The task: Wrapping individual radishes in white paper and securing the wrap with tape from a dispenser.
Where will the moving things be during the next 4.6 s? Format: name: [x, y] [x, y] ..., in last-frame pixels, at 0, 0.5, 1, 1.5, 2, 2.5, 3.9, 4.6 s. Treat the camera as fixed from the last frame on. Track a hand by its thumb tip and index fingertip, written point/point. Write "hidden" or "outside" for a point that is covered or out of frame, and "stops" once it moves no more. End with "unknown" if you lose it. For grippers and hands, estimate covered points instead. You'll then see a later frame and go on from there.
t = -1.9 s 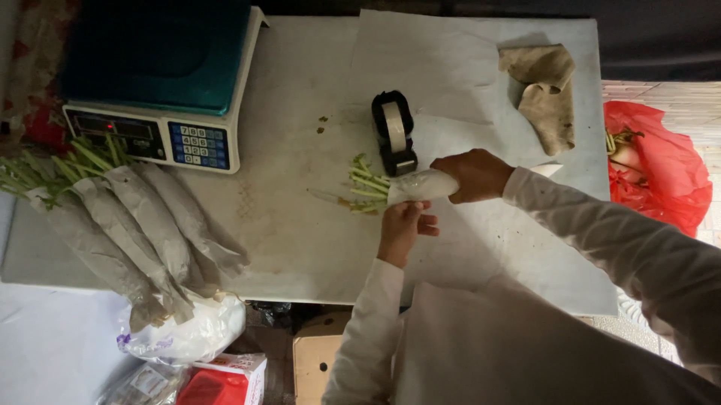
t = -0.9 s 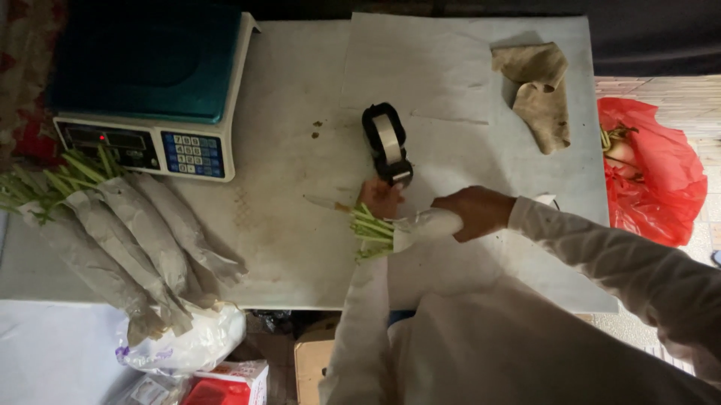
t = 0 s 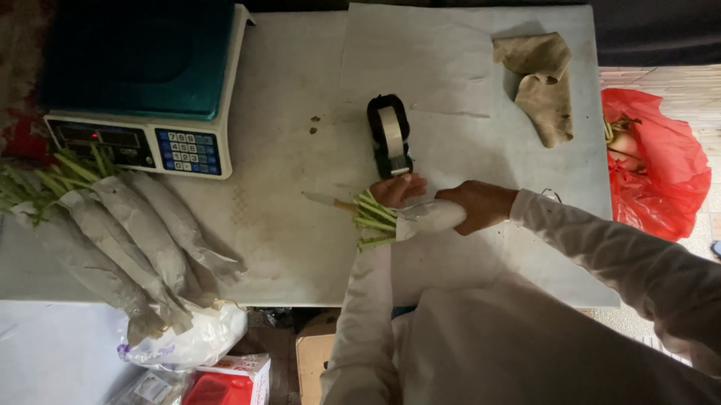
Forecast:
paper-wrapped radish: [435, 216] [434, 216] [450, 198] [464, 169] [458, 168] [445, 164] [479, 140] [463, 222]
black tape dispenser: [390, 135] [409, 148] stops
left hand: [400, 196]/[418, 179] [414, 180]/[431, 182] [387, 193]/[431, 215] [402, 208]/[413, 225] [425, 181]/[418, 191] [415, 175]/[421, 176] [444, 186]/[435, 157] [441, 236]/[433, 223]
right hand: [456, 229]/[428, 199] [455, 231]/[427, 199] [459, 223]/[436, 195] [466, 209]/[448, 190] [457, 206]/[440, 184] [437, 193]/[442, 163] [464, 147]/[470, 134] [465, 242]/[439, 216]

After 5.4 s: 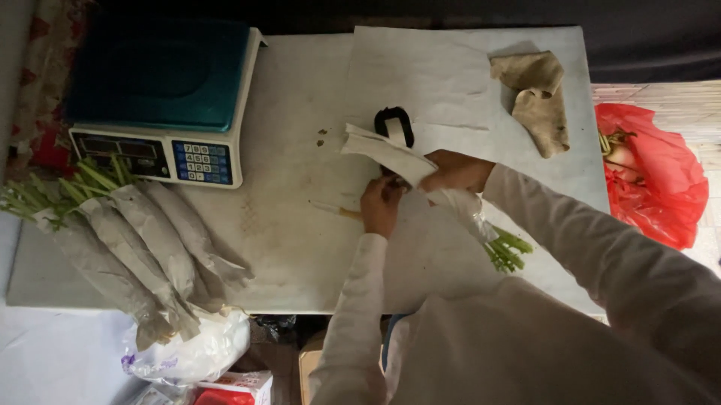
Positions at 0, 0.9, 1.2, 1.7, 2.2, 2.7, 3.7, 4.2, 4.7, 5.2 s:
paper-wrapped radish: [434, 182] [456, 196] [451, 197] [508, 174] [462, 200] [449, 181] [452, 196] [453, 207] [443, 232] [450, 233]
black tape dispenser: [394, 135] [398, 144] [398, 144] [398, 144] [398, 144] [398, 144] [403, 150] [399, 153] stops
left hand: [402, 184]/[394, 175] [399, 196]/[394, 184] [419, 207]/[434, 209] [413, 204]/[429, 204] [418, 205]/[435, 205] [422, 218]/[437, 221] [410, 195]/[396, 187] [407, 198]/[406, 193] [409, 199]/[404, 187] [411, 199]/[407, 219]
right hand: [418, 190]/[412, 181] [449, 213]/[446, 215] [442, 218]/[435, 217] [506, 194]/[494, 178] [464, 218]/[439, 200] [451, 196]/[430, 183] [438, 214]/[433, 214] [440, 226]/[439, 224] [445, 251]/[446, 247] [445, 245]/[438, 243]

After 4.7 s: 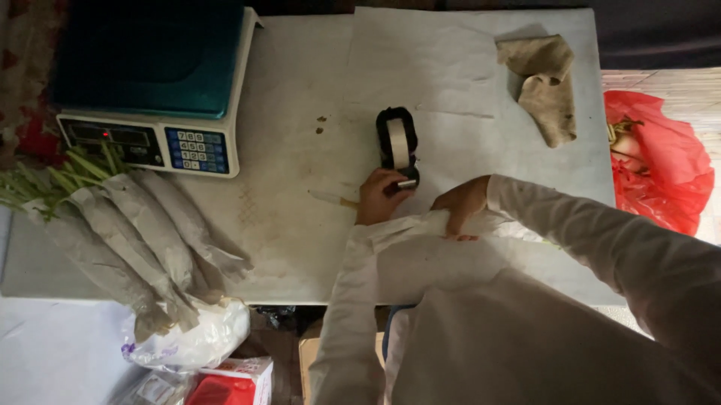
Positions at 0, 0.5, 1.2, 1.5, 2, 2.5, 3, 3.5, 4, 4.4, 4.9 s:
paper-wrapped radish: [445, 224] [452, 225] [444, 235] [457, 246] [456, 223] [429, 198] [389, 225] [360, 226] [330, 228] [395, 230] [110, 244]
left hand: [410, 191]/[405, 178] [412, 190]/[408, 211] [416, 211]/[418, 222] [431, 244]/[427, 248] [404, 238]/[420, 231] [365, 244]/[369, 251] [359, 221]/[365, 225] [342, 216]/[344, 217] [319, 234]/[331, 227] [365, 302]/[318, 250] [204, 267]/[157, 270]
right hand: [447, 243]/[447, 240] [447, 237]/[439, 235] [447, 247]/[437, 241] [464, 255]/[449, 249] [447, 239]/[440, 233] [412, 205]/[406, 193] [390, 236]/[386, 231] [365, 234]/[367, 232] [339, 235]/[333, 215] [386, 275]/[388, 250] [330, 292]/[296, 268]

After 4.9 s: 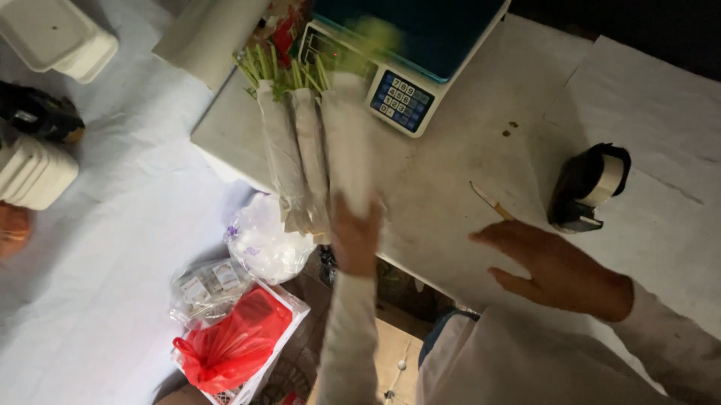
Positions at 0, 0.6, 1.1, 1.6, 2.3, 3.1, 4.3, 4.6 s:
paper-wrapped radish: [350, 141] [309, 129] [324, 119] hidden hidden hidden hidden hidden
white paper sheet: [651, 124] [651, 124] [654, 113] [626, 126] [645, 247] [611, 264] [640, 275] [640, 275]
left hand: [379, 198]/[338, 180] [334, 144]/[301, 143] [686, 185]/[681, 180] [666, 135]/[659, 129] outside [646, 321]/[648, 315] [667, 335]/[644, 328] [661, 330]/[641, 328]
right hand: [491, 277]/[469, 240] [549, 311]/[533, 287] [613, 332]/[612, 317] [638, 366]/[632, 355] outside/[713, 301] outside outside outside

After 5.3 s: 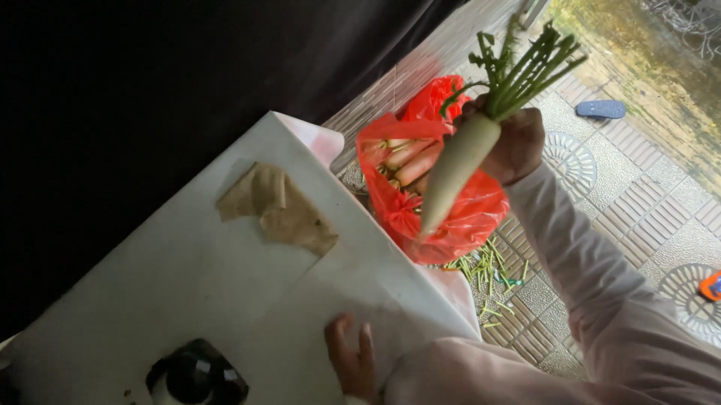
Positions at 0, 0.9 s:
bare white radish with green stalks: [462, 158] [466, 212]
left hand: [365, 327]/[350, 316] [422, 340]/[434, 353]
right hand: [508, 115]/[481, 108] [475, 227]/[445, 204]

